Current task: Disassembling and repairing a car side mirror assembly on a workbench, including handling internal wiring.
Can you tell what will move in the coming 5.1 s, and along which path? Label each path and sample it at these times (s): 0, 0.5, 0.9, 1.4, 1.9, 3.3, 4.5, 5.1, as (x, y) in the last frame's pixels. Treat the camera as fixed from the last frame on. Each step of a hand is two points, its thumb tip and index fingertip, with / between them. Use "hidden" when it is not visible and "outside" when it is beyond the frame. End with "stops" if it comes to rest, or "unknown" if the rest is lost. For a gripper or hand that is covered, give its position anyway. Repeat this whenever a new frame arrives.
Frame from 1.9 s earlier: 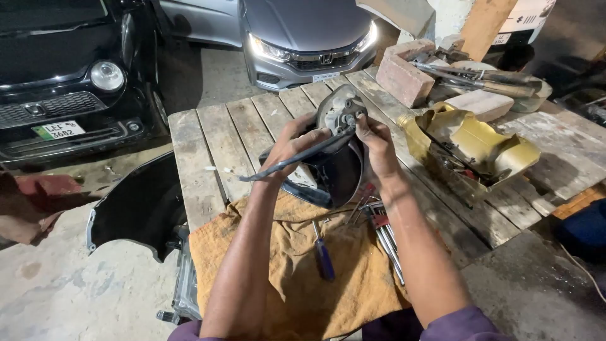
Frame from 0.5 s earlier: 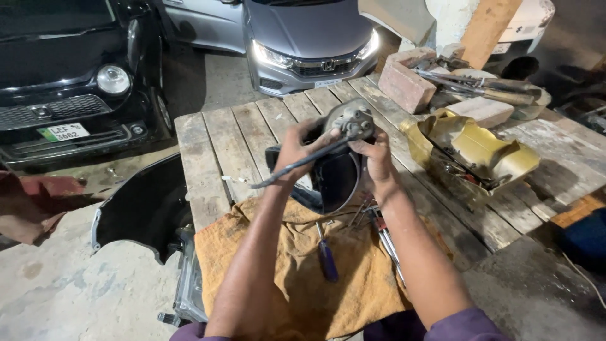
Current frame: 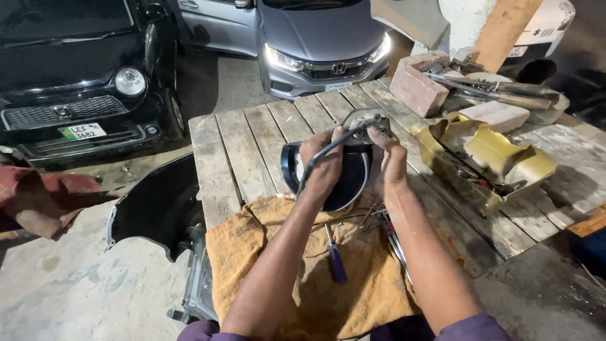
black car side mirror assembly with cable: (338, 168) (340, 169) (338, 172) (336, 178) (338, 171) (349, 173) (335, 170) (326, 147)
left hand: (340, 128)/(345, 141) (347, 131)/(343, 124) (352, 148)/(348, 140) (374, 165)/(348, 124) (355, 154)/(348, 135) (380, 160)/(365, 136) (340, 129)/(328, 98) (264, 105)/(264, 109)
right hand: (365, 125)/(368, 117) (352, 134)/(361, 124) (358, 138)/(366, 127) (370, 154)/(375, 128) (369, 132)/(353, 116) (364, 135)/(358, 128) (346, 146)/(337, 138) (335, 184)/(335, 146)

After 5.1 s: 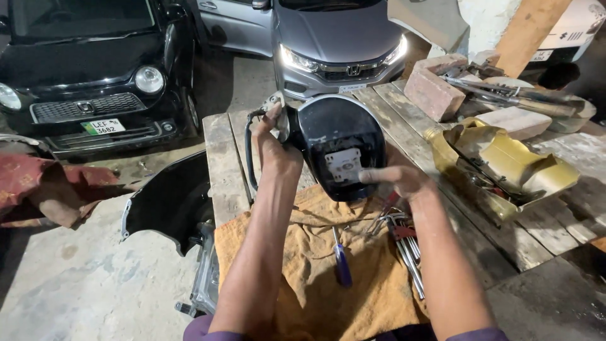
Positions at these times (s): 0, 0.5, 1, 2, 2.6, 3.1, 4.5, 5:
black car side mirror assembly with cable: (339, 147) (355, 141) (359, 142) (353, 140) (348, 142) (350, 144) (358, 167) (342, 177)
left hand: (278, 104)/(278, 108) (295, 96)/(299, 97) (310, 95)/(307, 97) (320, 99)/(313, 93) (304, 98)/(325, 105) (312, 102)/(318, 115) (273, 172)/(310, 129) (321, 167)/(323, 141)
right hand: (346, 185)/(348, 147) (376, 127)/(369, 134) (379, 123)/(370, 133) (371, 135)/(369, 124) (383, 123)/(353, 115) (372, 117)/(346, 122) (381, 151)/(387, 134) (372, 133)/(376, 130)

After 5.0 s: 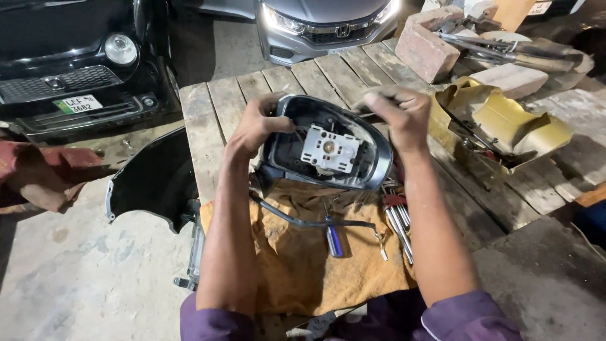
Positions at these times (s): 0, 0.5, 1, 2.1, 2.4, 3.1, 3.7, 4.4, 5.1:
black car side mirror assembly with cable: (326, 144) (322, 118) (323, 115) (323, 106) (318, 104) (327, 112) (322, 113) (322, 113) (322, 107)
left hand: (303, 135)/(304, 106) (277, 107)/(274, 83) (274, 107)/(271, 88) (285, 95)/(276, 72) (277, 98)/(265, 80) (306, 132)/(281, 48) (311, 127)/(283, 76) (313, 105)/(290, 76) (311, 104)/(274, 70)
right hand: (356, 94)/(360, 90) (363, 101)/(369, 113) (364, 108)/(367, 110) (388, 81)/(371, 100) (349, 108)/(360, 99) (369, 122)/(362, 117) (352, 121)/(362, 111) (349, 119)/(361, 110) (353, 98)/(360, 105)

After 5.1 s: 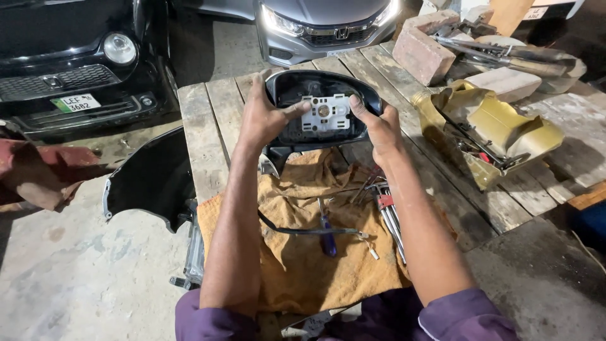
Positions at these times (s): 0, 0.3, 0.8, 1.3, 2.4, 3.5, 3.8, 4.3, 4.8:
black car side mirror assembly with cable: (322, 110) (326, 112) (338, 103) (345, 100) (331, 101) (335, 103) (340, 100) (338, 100) (332, 107)
left hand: (311, 107)/(276, 72) (315, 120)/(280, 82) (311, 67)/(289, 38) (310, 63)/(299, 35) (283, 78)/(280, 63) (289, 75)/(284, 63) (302, 69)/(289, 63) (296, 73)/(287, 65) (290, 79)/(287, 73)
right hand: (353, 102)/(360, 108) (353, 109)/(364, 109) (366, 103)/(359, 90) (373, 102)/(362, 88) (365, 96)/(370, 90) (390, 97)/(388, 82) (409, 97)/(405, 85) (404, 91)/(402, 80) (409, 101)/(400, 89)

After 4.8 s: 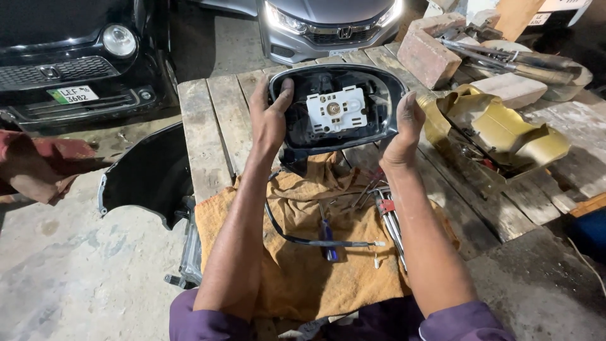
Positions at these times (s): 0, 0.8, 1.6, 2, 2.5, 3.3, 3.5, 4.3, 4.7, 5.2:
left hand: (293, 79)/(291, 72) (303, 72)/(295, 71) (307, 72)/(291, 76) (309, 73)/(295, 76) (306, 83)/(296, 82) (305, 87)/(296, 82) (302, 92)/(292, 85) (301, 89)/(296, 84) (298, 102)/(296, 91) (298, 102)/(299, 85)
right hand: (413, 104)/(404, 92) (421, 85)/(395, 70) (413, 86)/(397, 77) (404, 88)/(388, 79) (403, 88)/(389, 83) (410, 94)/(393, 88) (411, 97)/(395, 90) (410, 94)/(394, 89) (410, 93)/(396, 87) (406, 89)/(392, 87)

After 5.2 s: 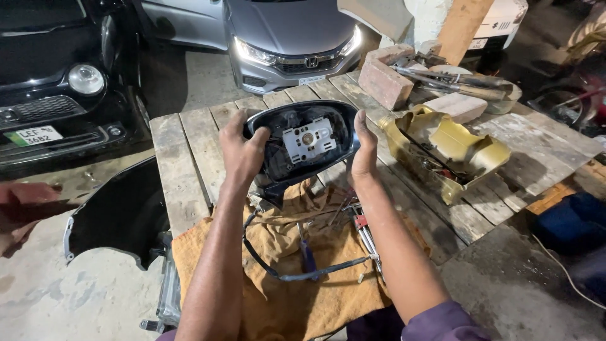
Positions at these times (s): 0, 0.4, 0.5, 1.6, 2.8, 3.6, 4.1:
small screw: hidden hidden hidden hidden (307, 215) (346, 147) (338, 143)
right hand: (366, 114)/(355, 113) (338, 154)/(336, 165) (326, 178)/(325, 189) (327, 230)/(324, 227) (312, 222)/(307, 217) (346, 147)/(347, 143) (342, 142)/(335, 131)

